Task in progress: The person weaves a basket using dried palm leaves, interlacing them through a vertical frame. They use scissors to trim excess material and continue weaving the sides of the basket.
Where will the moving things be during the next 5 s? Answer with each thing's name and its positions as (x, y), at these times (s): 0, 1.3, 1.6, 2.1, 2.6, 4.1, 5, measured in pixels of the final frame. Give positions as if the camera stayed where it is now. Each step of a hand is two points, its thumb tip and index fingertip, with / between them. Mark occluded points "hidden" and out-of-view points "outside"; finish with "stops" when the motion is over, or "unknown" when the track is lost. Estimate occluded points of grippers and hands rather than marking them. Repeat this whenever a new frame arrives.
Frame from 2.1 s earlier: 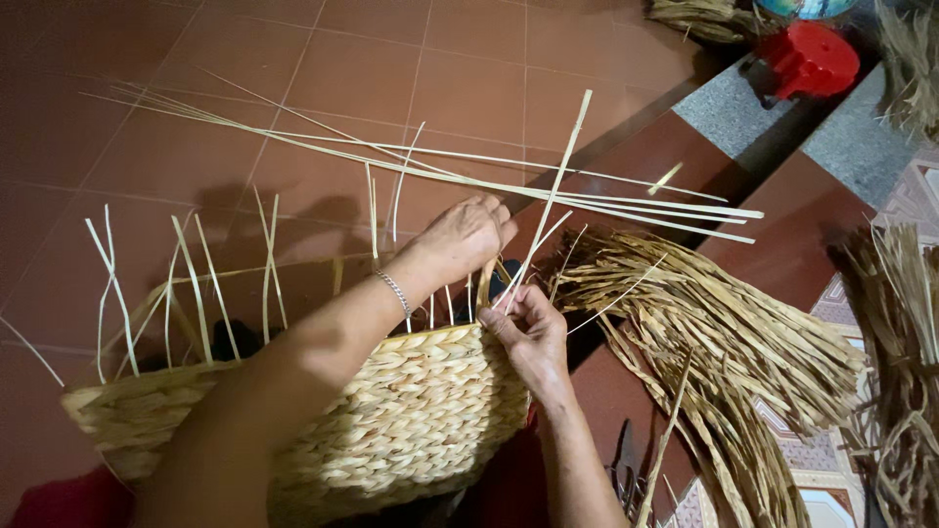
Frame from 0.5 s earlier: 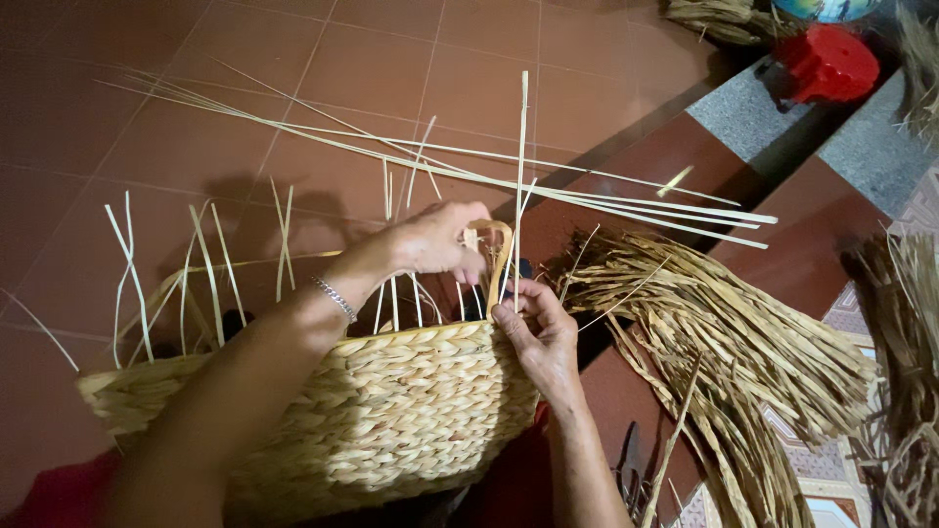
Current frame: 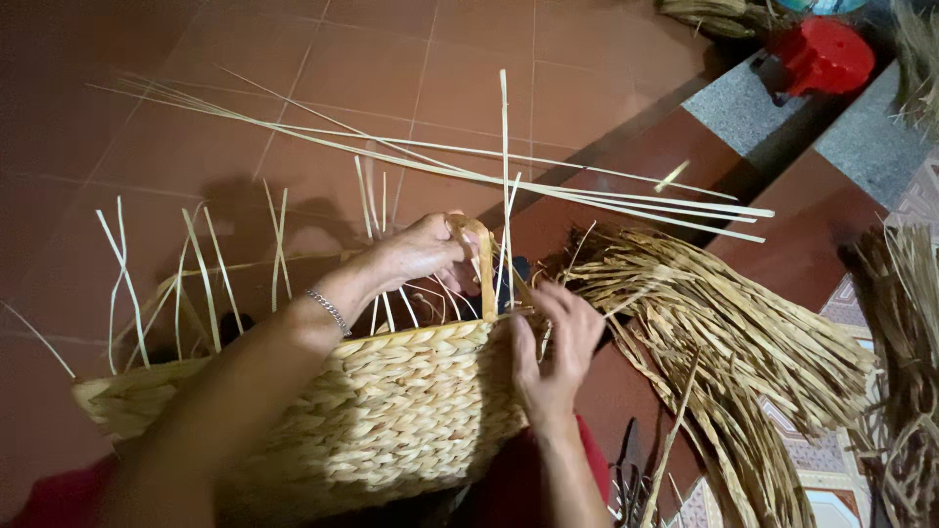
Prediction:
dried palm leaf strip: (475, 229) (487, 261) (476, 267) (472, 372) (461, 388) (454, 412) (465, 416)
left hand: (475, 246)/(480, 240) (479, 320)/(474, 301) (483, 325)/(494, 300) (465, 298)/(487, 289) (490, 328)/(485, 315) (452, 282)/(459, 289) (451, 316)/(461, 313)
right hand: (519, 322)/(531, 305) (490, 352)/(491, 330) (480, 330)/(494, 334) (475, 449)/(470, 449) (436, 500)/(438, 491) (459, 388)/(465, 406) (458, 402)/(473, 415)

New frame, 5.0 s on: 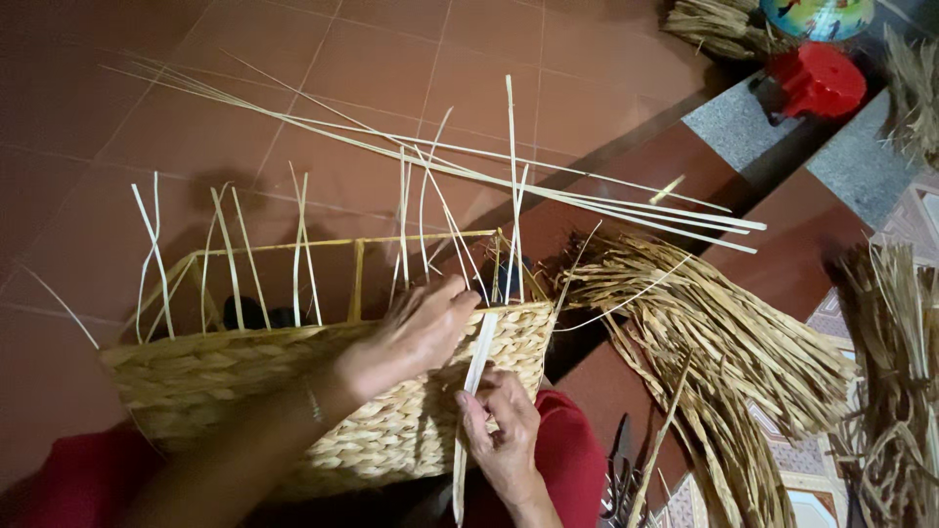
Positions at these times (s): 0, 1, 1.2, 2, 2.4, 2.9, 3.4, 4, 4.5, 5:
dried palm leaf strip: (468, 406) (441, 415) (418, 280) (442, 188) (469, 210) (470, 257) (476, 248) (478, 238) (483, 253) (462, 269)
left hand: (457, 310)/(466, 307) (472, 276)/(491, 258) (461, 272)/(471, 261) (449, 271)/(451, 257) (459, 262)/(487, 232) (437, 238)/(446, 228) (464, 211)/(473, 191) (470, 230)/(477, 235) (481, 264)/(476, 268) (477, 298)/(477, 291)
right hand: (461, 393)/(475, 406) (487, 318)/(493, 315) (490, 303)/(498, 305) (485, 292)/(495, 293) (487, 289)/(500, 289) (492, 299)/(505, 298) (494, 298)/(506, 297) (513, 321)/(515, 318) (491, 348)/(483, 315) (489, 354)/(484, 319)

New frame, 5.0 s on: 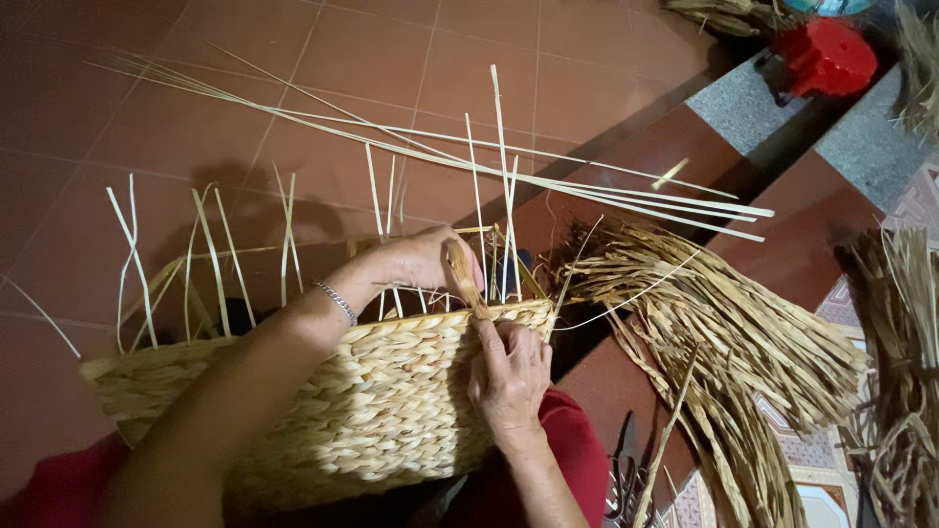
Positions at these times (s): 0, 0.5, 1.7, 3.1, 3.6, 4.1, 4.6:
dried palm leaf strip: (459, 264) (473, 263) (482, 261) (430, 389) (488, 336) (441, 251) (428, 213)
left hand: (476, 293)/(476, 286) (478, 299)/(467, 286) (475, 304)/(482, 287) (499, 281)/(498, 295) (458, 301)/(478, 268) (465, 296)/(460, 296) (443, 217)/(411, 162)
right hand: (489, 351)/(483, 316) (490, 350)/(482, 314) (480, 328)/(480, 337) (434, 361)/(441, 381) (490, 345)/(483, 353) (538, 287)/(518, 289) (462, 310)/(469, 297)

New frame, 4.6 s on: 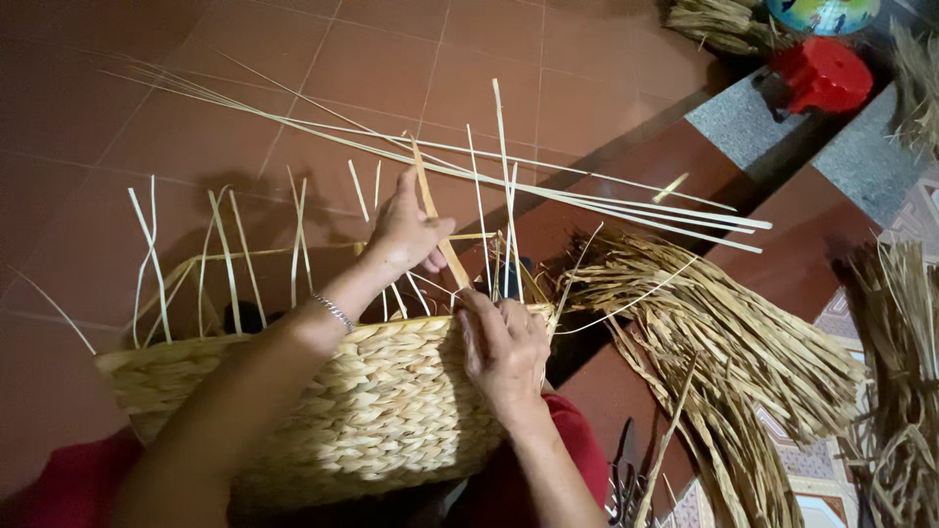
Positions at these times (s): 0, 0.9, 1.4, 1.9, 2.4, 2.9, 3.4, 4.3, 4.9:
dried palm leaf strip: (434, 220) (474, 228) (463, 232) (458, 240) (471, 270) (469, 274) (474, 282) (449, 387) (442, 409)
left hand: (448, 224)/(418, 170) (476, 209)/(471, 228) (466, 234)/(477, 246) (450, 252)/(452, 236) (461, 300)/(462, 289) (465, 314)/(461, 291) (464, 308)/(468, 295) (481, 276)/(476, 296) (479, 296)/(473, 303)
right hand: (466, 315)/(473, 303) (490, 298)/(495, 298) (476, 324)/(475, 307) (405, 349)/(403, 351) (469, 356)/(468, 332) (472, 349)/(472, 321) (469, 321)/(476, 331) (425, 479)/(431, 479) (449, 368)/(444, 388)

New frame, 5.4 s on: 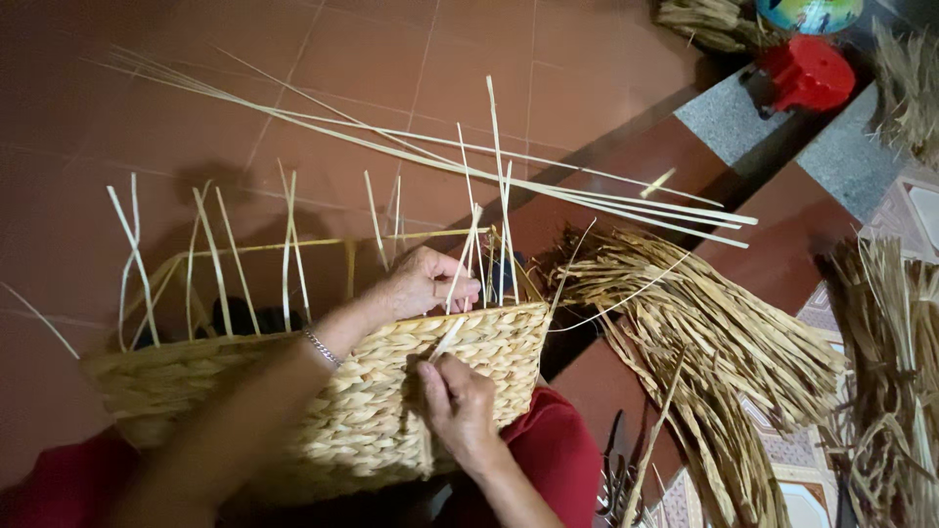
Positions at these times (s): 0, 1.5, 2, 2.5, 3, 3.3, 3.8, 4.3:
dried palm leaf strip: (430, 381) (443, 227) (442, 226) (440, 232) (456, 265) (453, 278) (452, 283) (458, 287)
left hand: (474, 288)/(471, 298) (437, 225)/(425, 180) (435, 215)/(430, 196) (437, 208)/(441, 197) (458, 263)/(460, 270) (453, 294)/(459, 282) (442, 310)/(455, 280) (445, 312)/(460, 297)
right hand: (426, 367)/(431, 382) (451, 360)/(457, 332) (464, 351)/(462, 316) (467, 356)/(460, 319) (464, 359)/(460, 319) (464, 359)/(459, 320) (467, 362)/(459, 320) (454, 342)/(460, 324)

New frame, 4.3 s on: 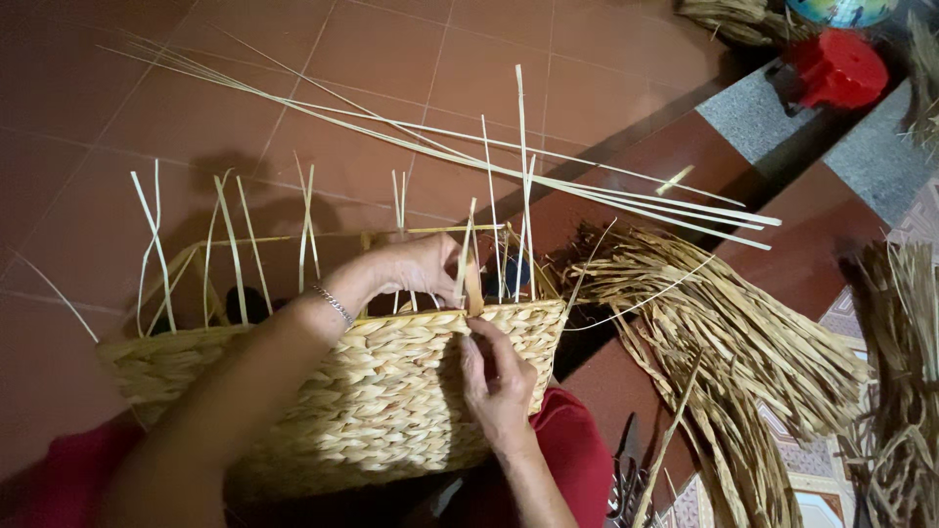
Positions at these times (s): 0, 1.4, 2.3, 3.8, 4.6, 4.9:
dried palm leaf strip: (472, 282) (467, 367) (470, 350) (455, 255) (479, 275) (480, 279)
left hand: (459, 307)/(474, 293) (475, 319)/(470, 302) (470, 303)/(474, 289) (425, 244)/(452, 229) (469, 287)/(473, 280) (457, 305)/(466, 290)
right hand: (468, 338)/(474, 320) (466, 369)/(467, 373) (465, 387)/(466, 397) (462, 347)/(464, 311) (473, 357)/(464, 314) (469, 359)/(462, 314)

